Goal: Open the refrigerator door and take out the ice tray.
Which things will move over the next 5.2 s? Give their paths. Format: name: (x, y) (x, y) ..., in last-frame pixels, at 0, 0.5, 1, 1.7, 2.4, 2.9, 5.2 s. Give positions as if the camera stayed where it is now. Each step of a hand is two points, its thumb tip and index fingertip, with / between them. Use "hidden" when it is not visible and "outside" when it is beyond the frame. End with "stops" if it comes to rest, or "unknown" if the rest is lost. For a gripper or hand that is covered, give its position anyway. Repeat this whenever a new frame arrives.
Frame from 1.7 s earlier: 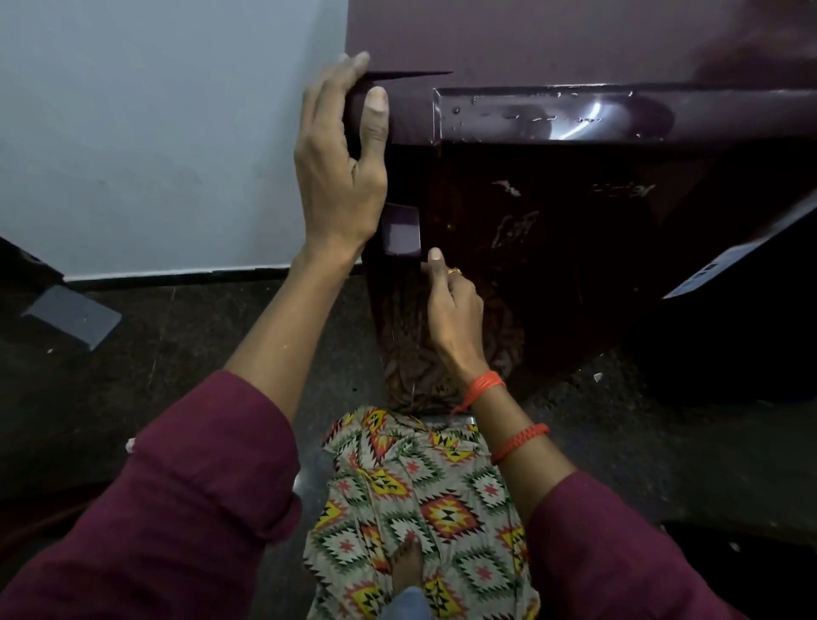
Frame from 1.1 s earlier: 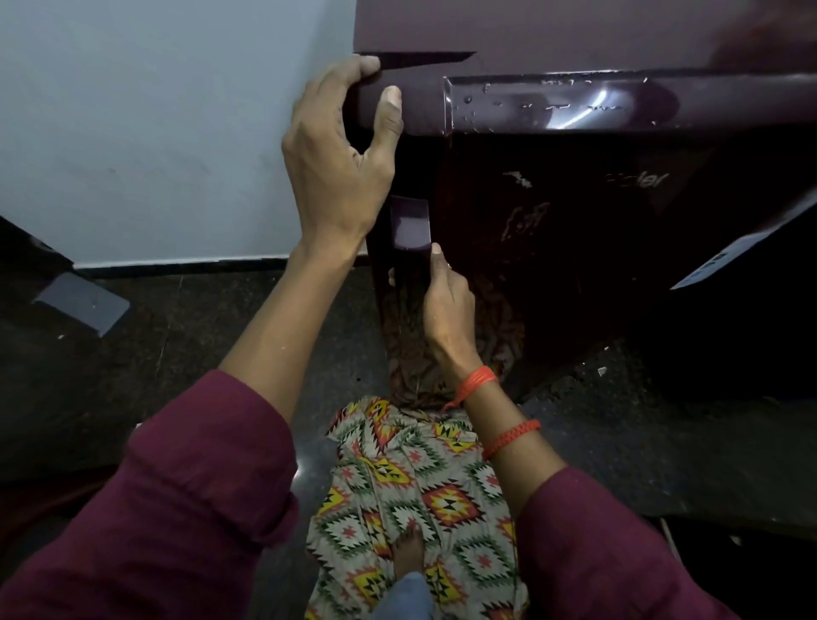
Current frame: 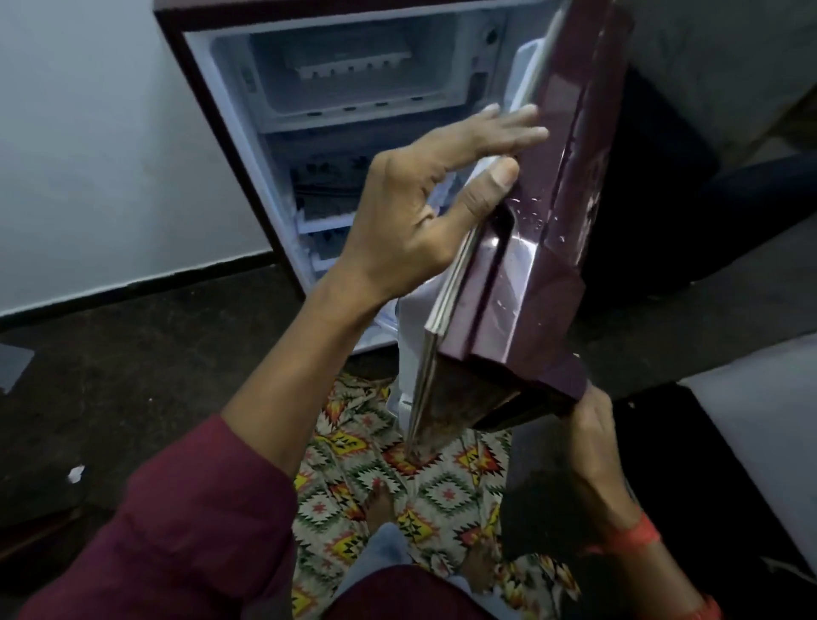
maroon refrigerator door: hidden hidden (635, 281) (649, 247) (541, 289) stops

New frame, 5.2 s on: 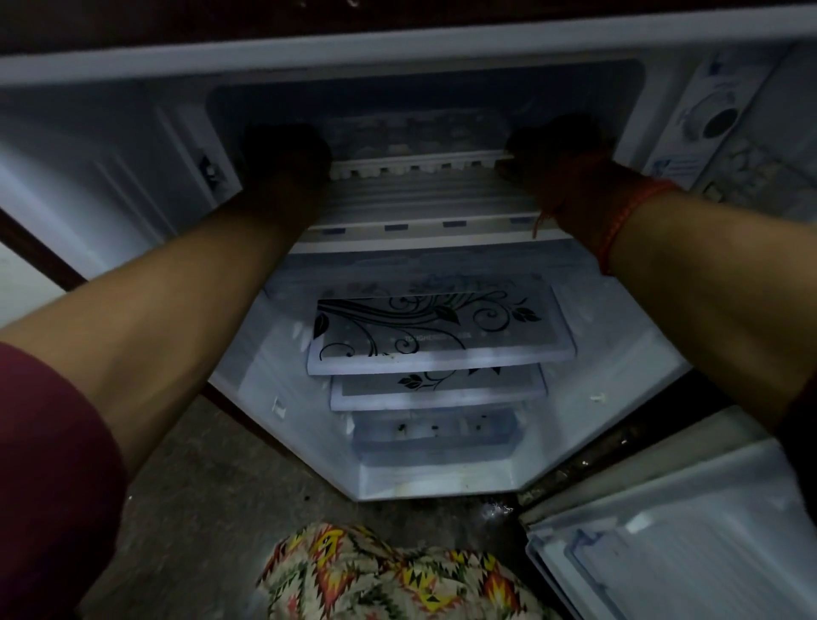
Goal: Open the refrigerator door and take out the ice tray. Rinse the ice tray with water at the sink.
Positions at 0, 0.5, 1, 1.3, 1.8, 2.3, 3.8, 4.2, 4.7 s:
white plastic ice tray: hidden hidden (437, 183) (440, 245) (470, 382) (578, 587) hidden hidden hidden

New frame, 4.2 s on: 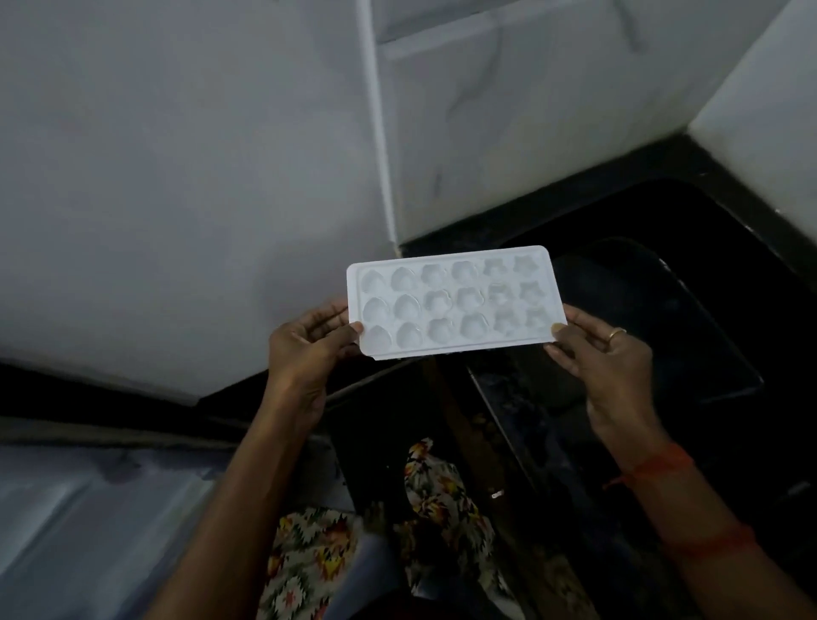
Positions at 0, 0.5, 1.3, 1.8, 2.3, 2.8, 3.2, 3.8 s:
white plastic ice tray: (456, 302) (597, 299) (667, 336) (707, 343) (719, 325) (713, 314) (717, 294) (700, 284)
left hand: (359, 329)/(351, 307) (505, 276)/(507, 255) (600, 266)/(605, 269) (633, 264)/(631, 279) (662, 233)/(649, 257) (662, 222)/(649, 245) (655, 211)/(644, 224) (663, 196)/(661, 220)
right hand: (555, 325)/(561, 308) (686, 364)/(699, 352) (725, 411)/(748, 407) (810, 402)/outside outside outside/(816, 381) (793, 365)/(793, 370) outside

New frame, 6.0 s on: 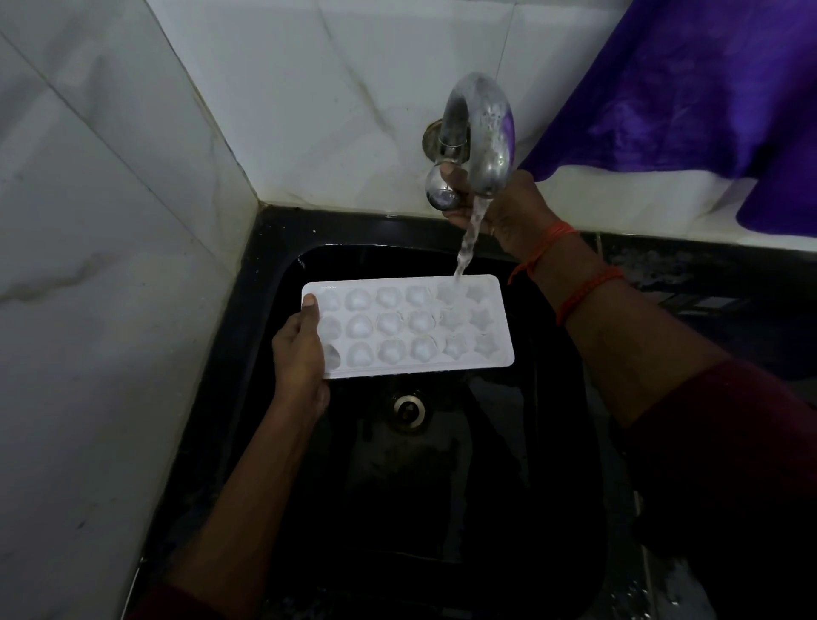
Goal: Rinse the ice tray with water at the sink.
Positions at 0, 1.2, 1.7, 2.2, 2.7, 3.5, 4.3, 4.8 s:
white plastic ice tray: (408, 326) (499, 338) (494, 318) (455, 316) (416, 313) (463, 306) (503, 303) (508, 298)
left hand: (311, 296)/(332, 308) (422, 296)/(430, 320) (417, 283)/(425, 307) (373, 287)/(392, 306) (334, 290)/(352, 306) (381, 279)/(398, 300) (425, 272)/(434, 297) (431, 267)/(443, 289)

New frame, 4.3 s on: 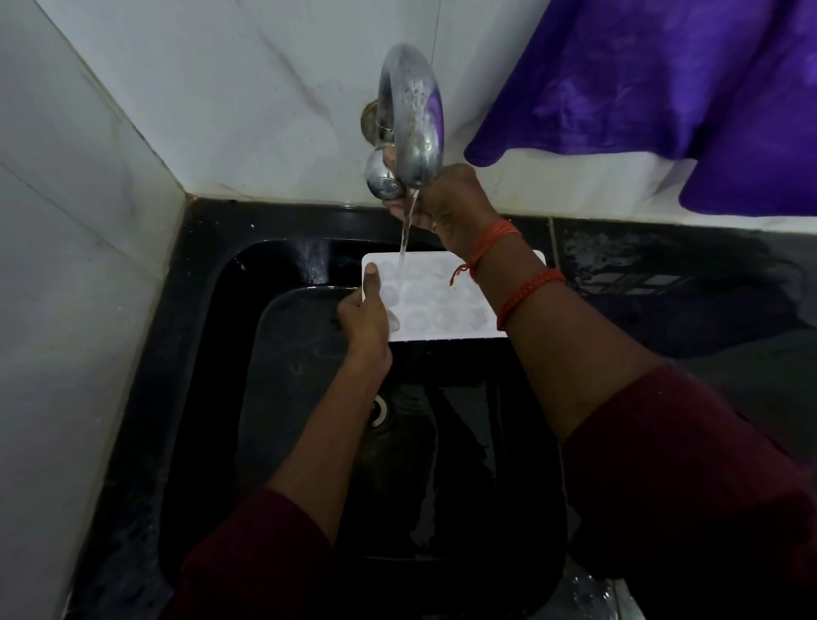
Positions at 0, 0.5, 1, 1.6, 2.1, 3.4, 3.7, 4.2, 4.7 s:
white plastic ice tray: (457, 295) (462, 290) (426, 303) (378, 338) (345, 378) (351, 423) stops
left hand: (374, 266)/(386, 292) (380, 260)/(394, 283) (341, 279)/(359, 301) (287, 315)/(309, 333) (241, 360)/(271, 372) (240, 402)/(270, 413) (244, 400)/(272, 412) stops
right hand: (389, 168)/(399, 186) (393, 173)/(400, 187) (395, 173)/(388, 183) (398, 164)/(381, 200) (422, 345)/(418, 329) (428, 403)/(431, 380) (428, 412)/(429, 383) stops

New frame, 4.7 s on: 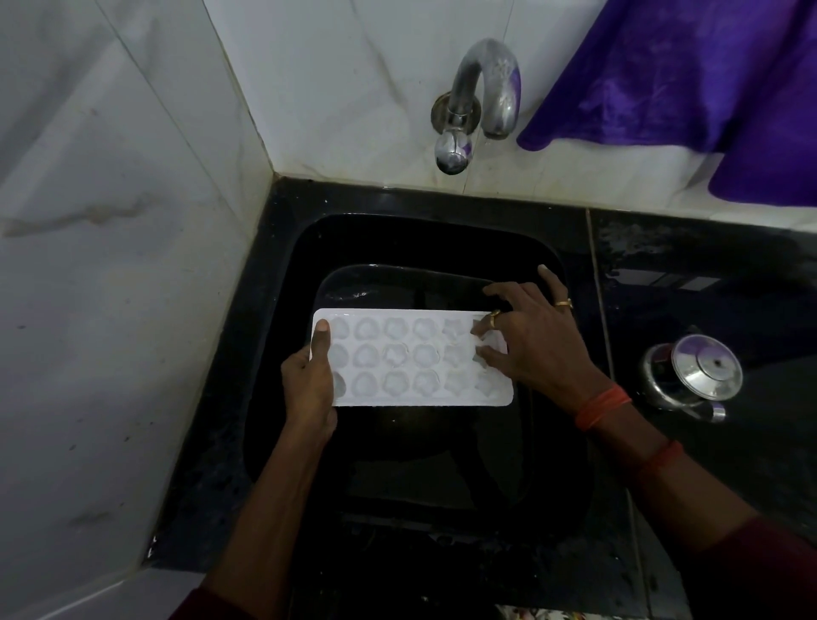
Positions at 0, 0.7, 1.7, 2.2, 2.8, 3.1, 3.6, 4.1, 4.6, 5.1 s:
left hand: (326, 323)/(342, 339) (328, 322)/(345, 341) (332, 321)/(350, 339) stops
right hand: (477, 351)/(480, 331) (478, 352)/(479, 328) (485, 355)/(488, 339) (482, 355)/(495, 348) (467, 373)/(493, 356) (466, 371)/(492, 354) (470, 370)/(495, 356) (469, 379)/(491, 368) (469, 377)/(501, 366) (470, 373)/(500, 359)

